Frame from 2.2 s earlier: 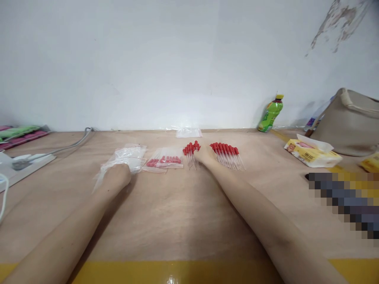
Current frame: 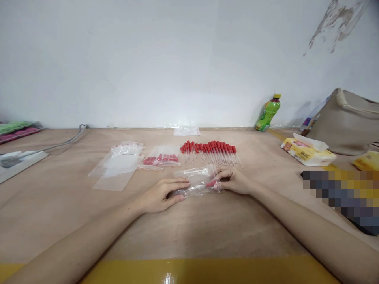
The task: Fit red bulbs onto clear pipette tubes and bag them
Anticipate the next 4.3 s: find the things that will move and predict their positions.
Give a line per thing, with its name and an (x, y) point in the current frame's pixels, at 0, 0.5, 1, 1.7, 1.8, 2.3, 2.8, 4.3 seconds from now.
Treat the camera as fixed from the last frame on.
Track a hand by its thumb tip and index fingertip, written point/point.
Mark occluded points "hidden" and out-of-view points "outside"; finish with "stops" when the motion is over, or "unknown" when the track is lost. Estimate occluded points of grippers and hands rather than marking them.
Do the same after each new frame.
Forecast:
clear pipette with red bulb: hidden hidden hidden hidden hidden (214, 146) (222, 168) (200, 189)
right hand: (214, 186)/(210, 184) (215, 191)/(212, 188) (217, 186)/(214, 189) (195, 151)/(197, 151) (195, 152)/(196, 150) (212, 150)/(215, 141) (220, 168)/(229, 157) (216, 163)/(214, 163)

